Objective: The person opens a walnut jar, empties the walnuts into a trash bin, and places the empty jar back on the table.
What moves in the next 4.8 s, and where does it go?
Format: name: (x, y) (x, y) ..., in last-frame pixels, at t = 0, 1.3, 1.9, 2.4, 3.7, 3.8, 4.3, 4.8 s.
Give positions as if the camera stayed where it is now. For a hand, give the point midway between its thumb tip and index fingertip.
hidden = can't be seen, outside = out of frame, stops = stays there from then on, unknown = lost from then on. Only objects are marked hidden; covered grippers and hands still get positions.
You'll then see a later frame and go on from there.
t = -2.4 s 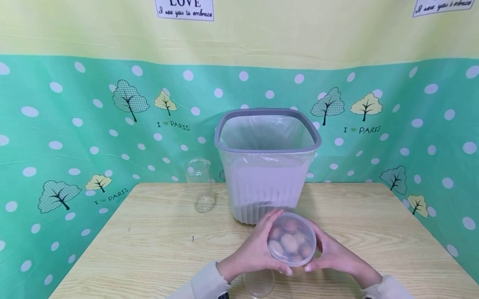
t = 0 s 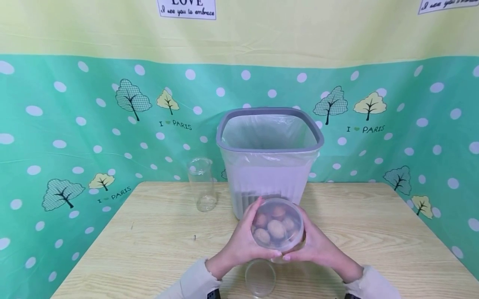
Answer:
left hand: (268, 225) (267, 226) (267, 227) (265, 223) (260, 226) (260, 226) (256, 225) (255, 230)

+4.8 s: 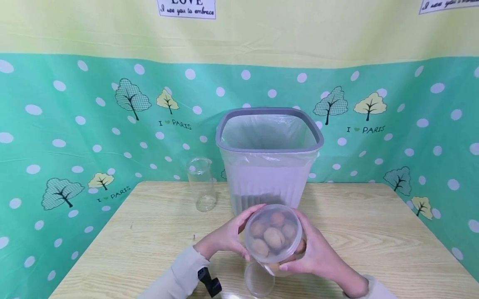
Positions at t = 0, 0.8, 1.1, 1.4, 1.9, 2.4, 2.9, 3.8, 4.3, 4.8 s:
clear plastic jar of walnuts: (277, 242) (272, 242) (273, 242) (274, 242) (273, 241) (274, 236) (274, 230) (275, 231) (274, 241) (272, 251)
large translucent round jar lid: (272, 233) (267, 233) (269, 232) (269, 233) (268, 232) (269, 228) (269, 221) (271, 222) (271, 233) (268, 243)
right hand: (279, 239) (275, 239) (276, 237) (277, 237) (276, 237) (276, 234) (274, 229) (275, 230) (276, 241) (276, 250)

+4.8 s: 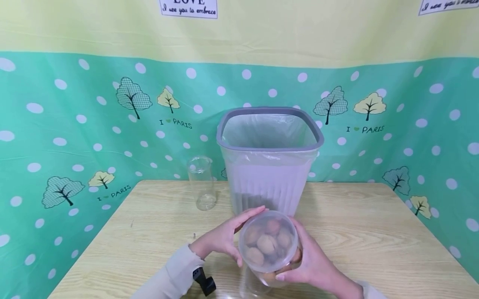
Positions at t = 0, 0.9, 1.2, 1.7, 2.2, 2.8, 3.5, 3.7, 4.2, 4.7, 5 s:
clear plastic jar of walnuts: (272, 249) (274, 252) (275, 248) (278, 245) (278, 242) (281, 234) (284, 234) (284, 238) (280, 244) stops
large translucent round jar lid: (269, 241) (270, 245) (271, 240) (273, 236) (274, 233) (277, 225) (280, 224) (280, 228) (277, 234) (274, 236) (273, 236)
left hand: (249, 235) (254, 242) (254, 239) (259, 234) (260, 234) (264, 228) (258, 226) (255, 225) (256, 229) stops
right hand: (276, 247) (280, 249) (280, 246) (282, 243) (282, 241) (282, 233) (287, 232) (288, 235) (285, 241) stops

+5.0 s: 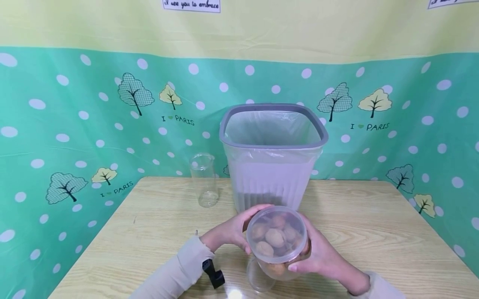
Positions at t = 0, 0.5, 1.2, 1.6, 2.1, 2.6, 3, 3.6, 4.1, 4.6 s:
clear plastic jar of walnuts: (279, 243) (280, 244) (283, 241) (284, 238) (283, 235) (281, 232) (282, 232) (281, 230) (281, 231) (286, 238)
large translucent round jar lid: (276, 234) (277, 235) (280, 231) (281, 229) (279, 227) (278, 223) (278, 222) (278, 220) (277, 219) (270, 214)
left hand: (259, 227) (260, 228) (263, 227) (263, 226) (264, 225) (263, 222) (265, 221) (265, 220) (264, 220) (257, 215)
right hand: (286, 241) (286, 242) (288, 239) (288, 236) (285, 234) stops

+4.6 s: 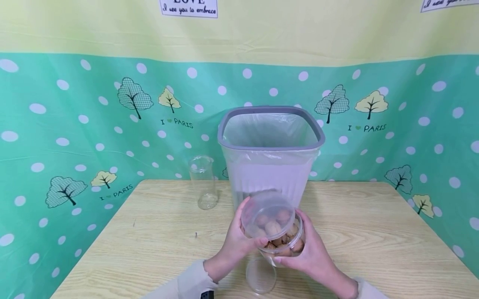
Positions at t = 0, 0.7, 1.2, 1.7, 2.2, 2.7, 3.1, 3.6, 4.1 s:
clear plastic jar of walnuts: (284, 239) (289, 235) (297, 235) (305, 233) (310, 232) (314, 229) (319, 228) (326, 224) (334, 212)
large translucent round jar lid: (268, 215) (250, 218) (231, 225) (224, 230) (216, 232) stops
left hand: (255, 217) (238, 221) (220, 226) (212, 230) (205, 231) (203, 232) (203, 233) (204, 224) (210, 200)
right hand: (281, 234) (290, 235) (302, 235) (311, 233) (315, 231) (319, 229) (324, 228) (332, 221) (340, 211)

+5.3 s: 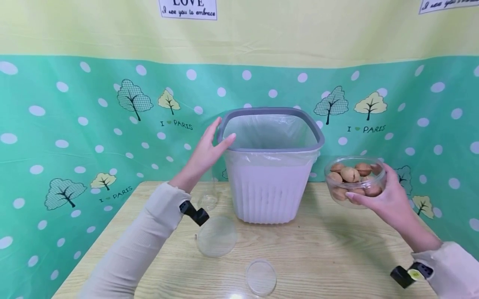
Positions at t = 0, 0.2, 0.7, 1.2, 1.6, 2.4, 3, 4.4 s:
clear plastic jar of walnuts: (356, 181) (357, 178) (361, 157) (360, 142) (361, 130) (350, 111) (341, 103) (329, 99)
right hand: (366, 175) (364, 172) (368, 153) (368, 139) (370, 126) (355, 106) (346, 100) (333, 97)

